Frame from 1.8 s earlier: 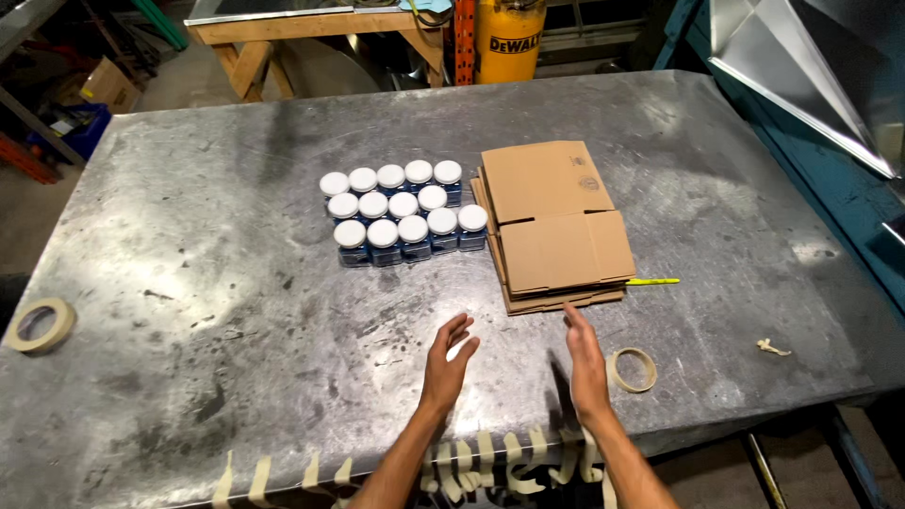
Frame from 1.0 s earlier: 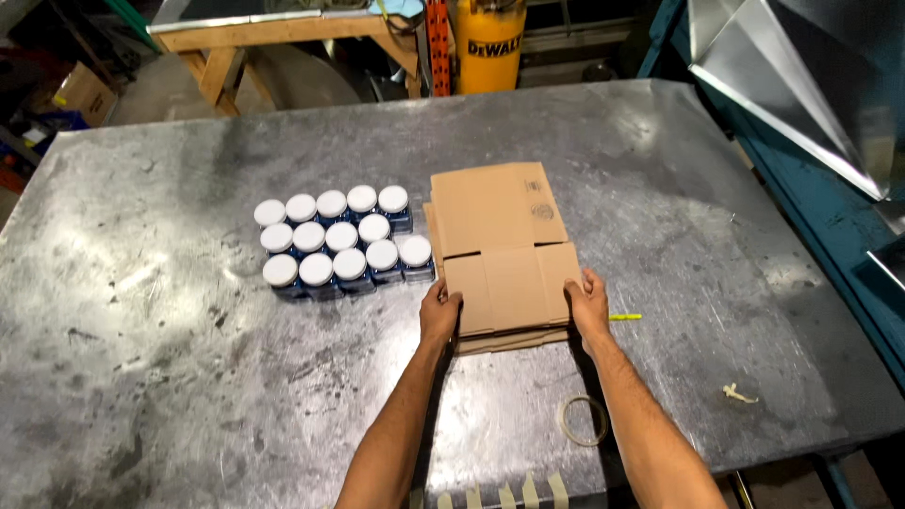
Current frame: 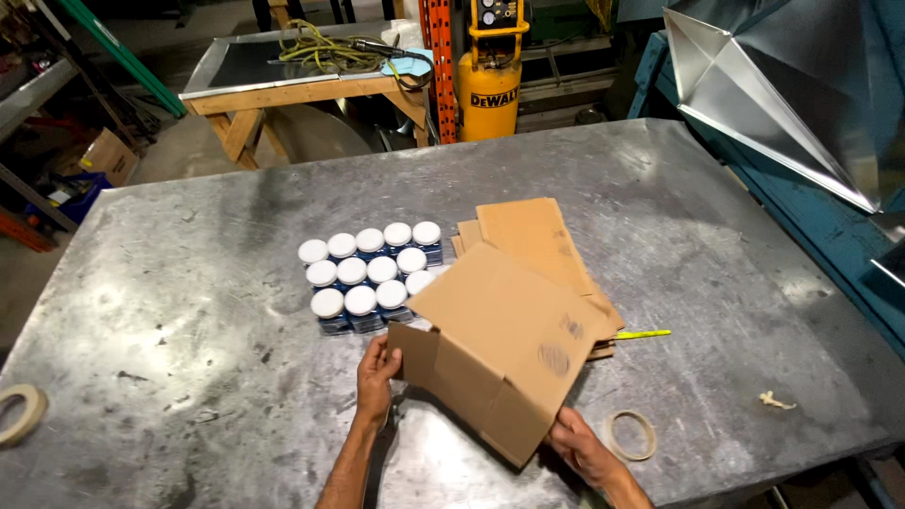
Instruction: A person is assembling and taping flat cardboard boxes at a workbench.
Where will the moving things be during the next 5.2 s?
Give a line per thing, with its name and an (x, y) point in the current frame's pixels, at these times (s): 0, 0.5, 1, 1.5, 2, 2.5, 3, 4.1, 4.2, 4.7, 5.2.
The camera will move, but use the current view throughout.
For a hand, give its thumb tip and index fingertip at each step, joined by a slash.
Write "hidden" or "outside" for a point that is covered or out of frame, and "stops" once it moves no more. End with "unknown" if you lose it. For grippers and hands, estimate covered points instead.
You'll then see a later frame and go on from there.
brown cardboard box: (498, 346) (401, 396) (398, 393) (396, 395) (370, 401) (379, 396) (372, 392) (365, 393) (365, 392) (362, 376) (364, 377)
left hand: (397, 349)/(395, 335) (317, 370)/(316, 357) (378, 499)/(350, 438) (333, 473)/(335, 466) (250, 403)/(264, 406) (270, 399)/(279, 395) (271, 411)/(266, 392) (296, 394)/(311, 353) (299, 390)/(318, 369) (307, 358)/(329, 334) (357, 370)/(344, 349)
right hand: (544, 434)/(525, 402) (479, 449)/(511, 446) (494, 423)/(526, 395) (489, 429)/(501, 399) (501, 349)/(495, 353) (497, 354)/(493, 349) (491, 369)/(486, 353) (460, 375)/(461, 329) (467, 381)/(465, 329) (453, 378)/(461, 336) (428, 384)/(438, 339)

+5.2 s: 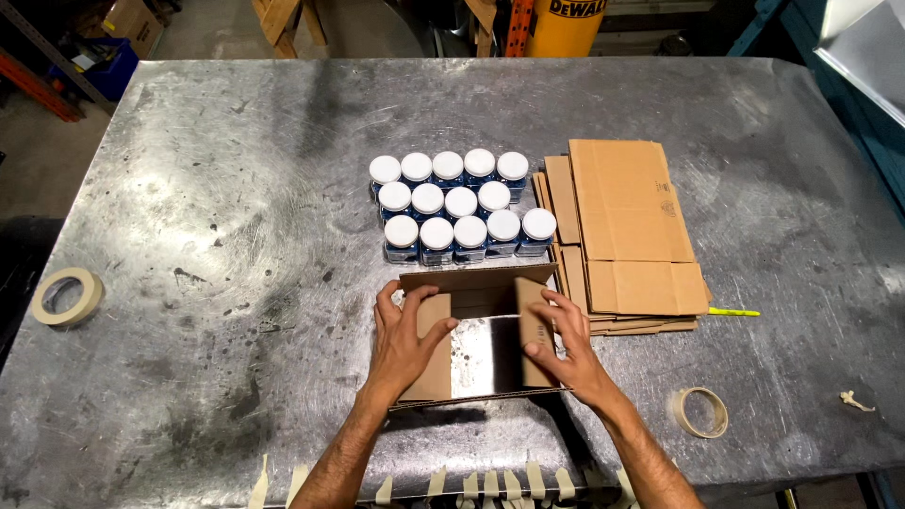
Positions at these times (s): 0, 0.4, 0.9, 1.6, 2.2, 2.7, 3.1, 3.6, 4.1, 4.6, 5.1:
brown cardboard box: (475, 336) (478, 345) (477, 349) (475, 353) (482, 352) (479, 348) (480, 350) (481, 361) stops
left hand: (452, 321)/(432, 294) (421, 329)/(409, 296) (422, 328)/(407, 290) (419, 347)/(421, 325) (414, 346)/(400, 319) (414, 338)/(401, 315) (409, 332)/(399, 311) (409, 336)/(398, 314) (416, 343)/(414, 312) (416, 355)/(414, 323) outside
right hand: (533, 349)/(539, 298) (576, 369)/(531, 330) (567, 387)/(539, 333) (542, 367)/(541, 331) (548, 363)/(556, 328) (548, 367)/(546, 341) (547, 362)/(545, 341) (554, 382)/(554, 347) (546, 380)/(544, 345) (540, 367)/(532, 336) (540, 367)/(532, 337)

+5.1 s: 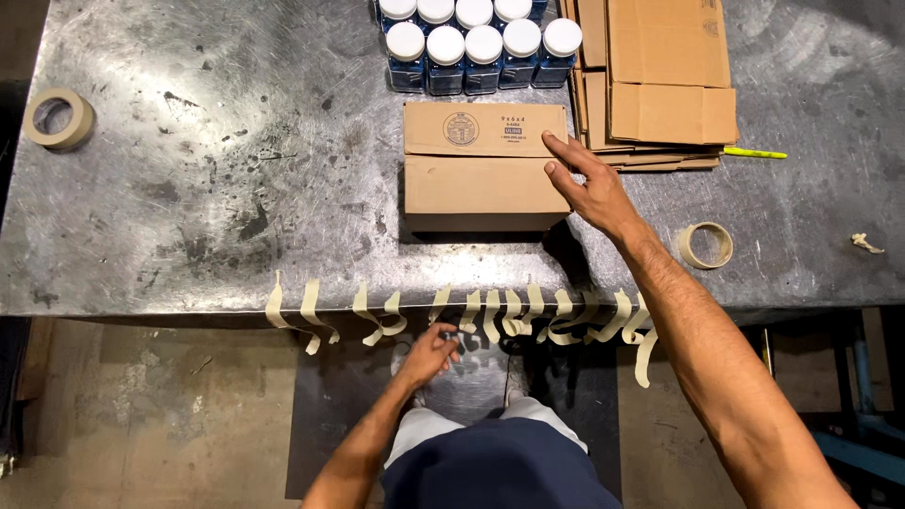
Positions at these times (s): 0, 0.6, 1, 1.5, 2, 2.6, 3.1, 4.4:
brown cardboard box: (485, 165) (485, 162) (485, 163) (484, 163) (489, 166) (490, 164) (491, 165) (504, 162)
strip of masking tape: (470, 311) (470, 311) (471, 311) (451, 336) (415, 362) (458, 205) (463, 218) (474, 205)
left hand: (456, 334)/(458, 333) (463, 334)/(459, 322) (463, 318)/(452, 321) (432, 384)/(430, 378) (376, 351)/(412, 347) (426, 156)/(428, 145) (412, 148)/(402, 134) (429, 147)/(430, 145)
right hand: (549, 166)/(543, 135) (547, 164)/(543, 133) (548, 165)/(542, 133) (548, 167)/(542, 135) (551, 171)/(546, 137) (554, 169)/(547, 135) (553, 169)/(546, 136) (557, 212)/(566, 211)

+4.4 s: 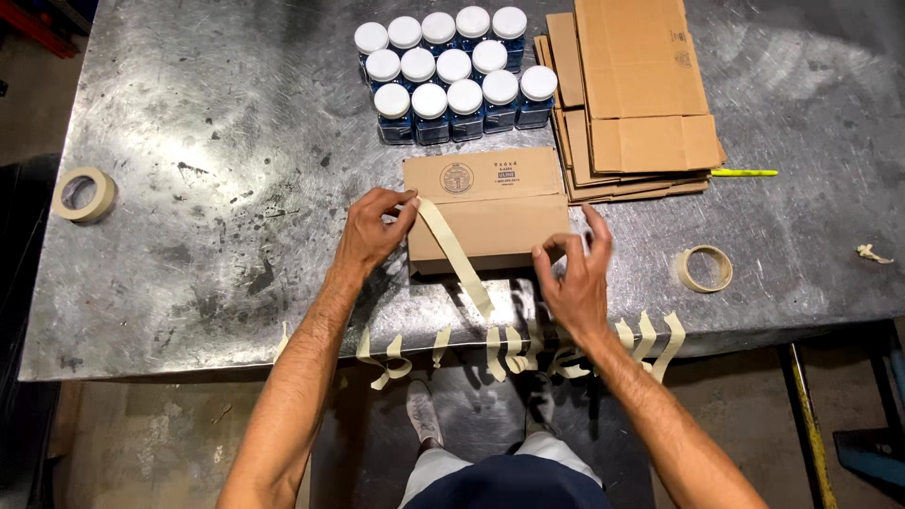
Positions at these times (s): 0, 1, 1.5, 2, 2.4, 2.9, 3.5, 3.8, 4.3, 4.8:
strip of masking tape: (455, 254) (487, 196) (484, 199) (488, 196) (492, 197) (487, 199) (480, 200) (483, 202) stops
left hand: (414, 199)/(415, 197) (423, 214)/(415, 193) (424, 214)/(414, 193) (421, 195)/(411, 186) (417, 202)/(414, 201) (419, 201)/(412, 184) (408, 199)/(401, 204) (436, 204)/(440, 203) (489, 246)/(483, 212) (470, 234)/(415, 198)
right hand: (540, 252)/(549, 250) (561, 196)/(562, 188) (555, 206)/(574, 193) (546, 213)/(557, 197) (544, 217)/(556, 202) (544, 222)/(528, 204) (540, 225)/(519, 206) (539, 227)/(519, 207) (512, 247)/(512, 215) (544, 223)/(570, 197)

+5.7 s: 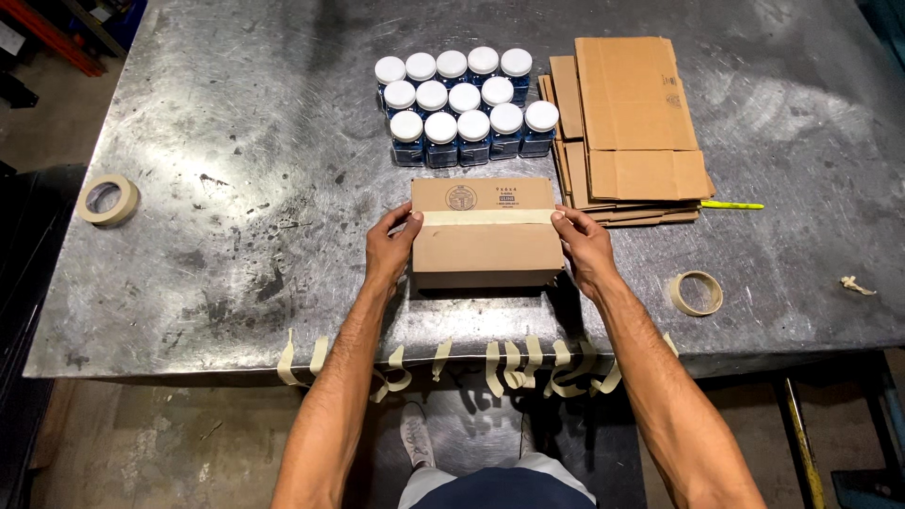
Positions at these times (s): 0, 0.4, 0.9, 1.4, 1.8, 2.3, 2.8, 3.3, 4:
brown cardboard box: (485, 230) (484, 229) (483, 230) (484, 220) (474, 209) (484, 225) (497, 249) (496, 246) (495, 233)
left hand: (423, 214)/(412, 205) (445, 218)/(411, 209) (427, 216)/(404, 211) (410, 232)/(400, 215) (410, 286)/(401, 252) (424, 277)/(409, 265) (416, 299)/(417, 268) (404, 246)/(389, 217) (464, 254)/(450, 221)
right hand: (555, 214)/(557, 205) (510, 218)/(551, 202) (543, 213)/(554, 220) (563, 213)/(564, 204) (545, 274)/(548, 257) (542, 263)/(546, 269) (555, 307)/(555, 285) (594, 246)/(606, 226) (538, 224)/(542, 190)

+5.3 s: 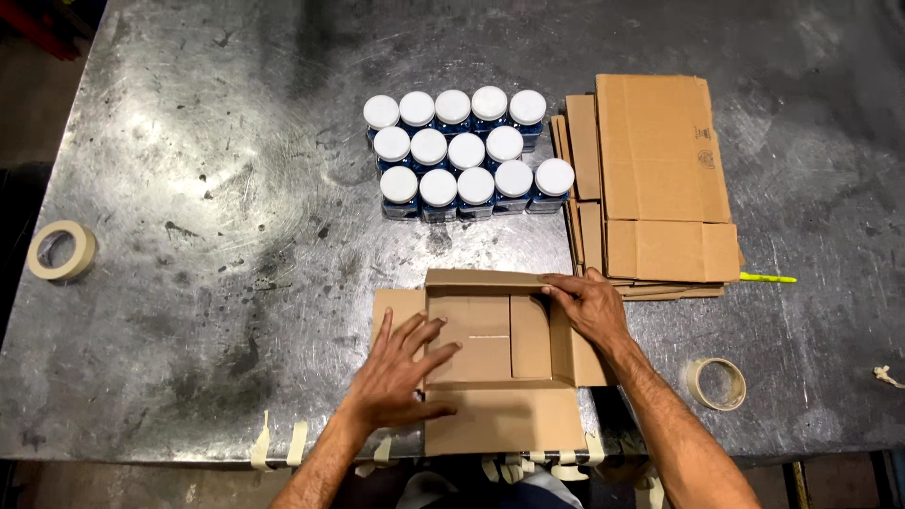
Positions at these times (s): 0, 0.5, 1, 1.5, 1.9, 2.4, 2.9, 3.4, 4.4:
blue jar with white lid: (400, 192) (403, 190) (398, 202) (495, 332) stops
left hand: (456, 408)/(459, 345) (415, 205)/(396, 158) (406, 212)/(372, 172) (511, 353)/(498, 311) (510, 354)/(499, 312) (444, 312)/(439, 289) (349, 324)/(355, 305) (382, 344)/(389, 320) (453, 338)/(409, 259)
right hand: (547, 292)/(544, 276) (542, 284)/(538, 279) (544, 287)/(539, 280) (545, 289)/(539, 281) (545, 287)/(538, 280) (545, 288)/(540, 279) (594, 279)/(587, 268) (624, 349)/(613, 327) (554, 360)/(554, 332)

